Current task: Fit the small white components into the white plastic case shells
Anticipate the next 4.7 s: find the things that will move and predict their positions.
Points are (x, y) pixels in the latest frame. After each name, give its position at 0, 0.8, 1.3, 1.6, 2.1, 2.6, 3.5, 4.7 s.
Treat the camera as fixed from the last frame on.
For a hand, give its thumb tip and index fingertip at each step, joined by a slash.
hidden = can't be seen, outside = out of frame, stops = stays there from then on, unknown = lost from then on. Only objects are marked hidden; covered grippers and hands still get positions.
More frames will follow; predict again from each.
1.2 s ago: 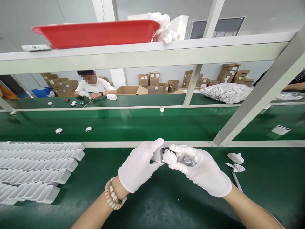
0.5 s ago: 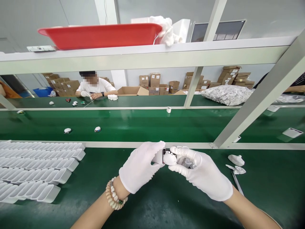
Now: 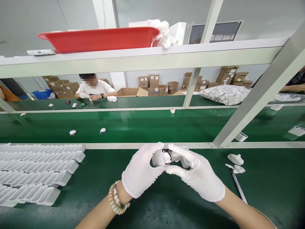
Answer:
white plastic case shell: (159, 158) (168, 163) (190, 159) (199, 134) (203, 136) (198, 141) stops
small white component: (167, 157) hidden hidden (192, 131) hidden hidden hidden hidden
white plastic case shell: hidden hidden hidden (186, 160) (185, 161) (164, 172) (168, 173) (170, 180)
small white component: (103, 130) (103, 130) (103, 130) (103, 130) (103, 130) (103, 130) (158, 179) (177, 177)
left hand: (163, 165)/(164, 146) (172, 176)/(166, 149) (170, 168)/(164, 148) (166, 171)/(162, 154) (187, 170)/(185, 169) (169, 179)/(168, 176) (172, 184)/(174, 168) (172, 185)/(177, 174)
right hand: (166, 168)/(163, 147) (162, 155)/(169, 173) (170, 142)/(166, 148) (187, 130)/(187, 129) (189, 135)/(193, 132) (149, 137)/(148, 133) (182, 182)/(181, 166) (179, 189)/(176, 177)

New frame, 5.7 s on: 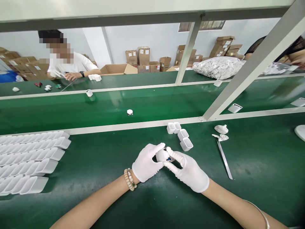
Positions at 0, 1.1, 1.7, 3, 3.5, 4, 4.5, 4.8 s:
white plastic case shell: (162, 156) (174, 162) (186, 164) (188, 109) stops
white plastic case shell: (171, 128) (171, 128) (171, 128) (163, 142) (161, 140) (165, 147) stops
small white component: (130, 112) (130, 112) (130, 112) hidden (170, 135) (177, 147) (175, 149) (175, 149)
left hand: (162, 161)/(165, 146) (174, 171)/(167, 156) (171, 172)/(171, 158) (166, 150)/(165, 143) (163, 147)/(164, 135) (167, 153)/(170, 139) (167, 154)/(171, 141) (168, 154)/(171, 143)
right hand: (165, 163)/(161, 154) (163, 168)/(165, 153) (175, 161)/(167, 158) unknown

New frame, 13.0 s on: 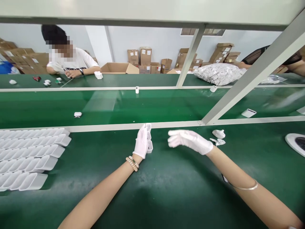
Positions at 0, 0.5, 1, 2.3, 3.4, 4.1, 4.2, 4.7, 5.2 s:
white plastic case shell: hidden hidden (148, 146) (149, 153) (149, 154) (149, 157) (148, 157) (156, 165) (169, 121)
small white component: (78, 114) (78, 114) (78, 114) (91, 119) (150, 160) (148, 160) (147, 160) (156, 168) (170, 123)
right hand: (177, 138)/(167, 137) (166, 161)/(154, 159) (168, 147)/(163, 144) (110, 116)/(111, 115) (157, 164)/(157, 151) (155, 163)/(154, 151) (157, 163)/(156, 150) (154, 164)/(155, 167) (165, 123)/(167, 115)

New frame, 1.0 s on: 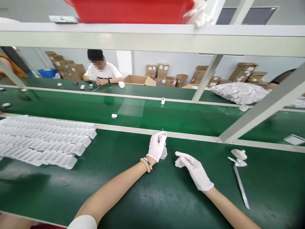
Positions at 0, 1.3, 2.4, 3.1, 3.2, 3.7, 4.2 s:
white plastic case shell: (163, 153) (164, 159) (164, 160) (164, 162) (164, 162) (171, 171) (186, 132)
small white component: (114, 116) (121, 119) (174, 157) (172, 156) (172, 155) (178, 164) (192, 130)
left hand: (164, 137)/(164, 135) (172, 168)/(163, 167) (169, 168)/(170, 155) (167, 169)/(170, 160) (166, 167)/(169, 157) (179, 182)/(178, 165) (169, 158)/(163, 138)
right hand: (183, 156)/(178, 153) (131, 120)/(132, 119) (172, 170)/(172, 158) (170, 169)/(170, 157) (172, 168)/(172, 156) (170, 169)/(169, 173) (182, 133)/(184, 126)

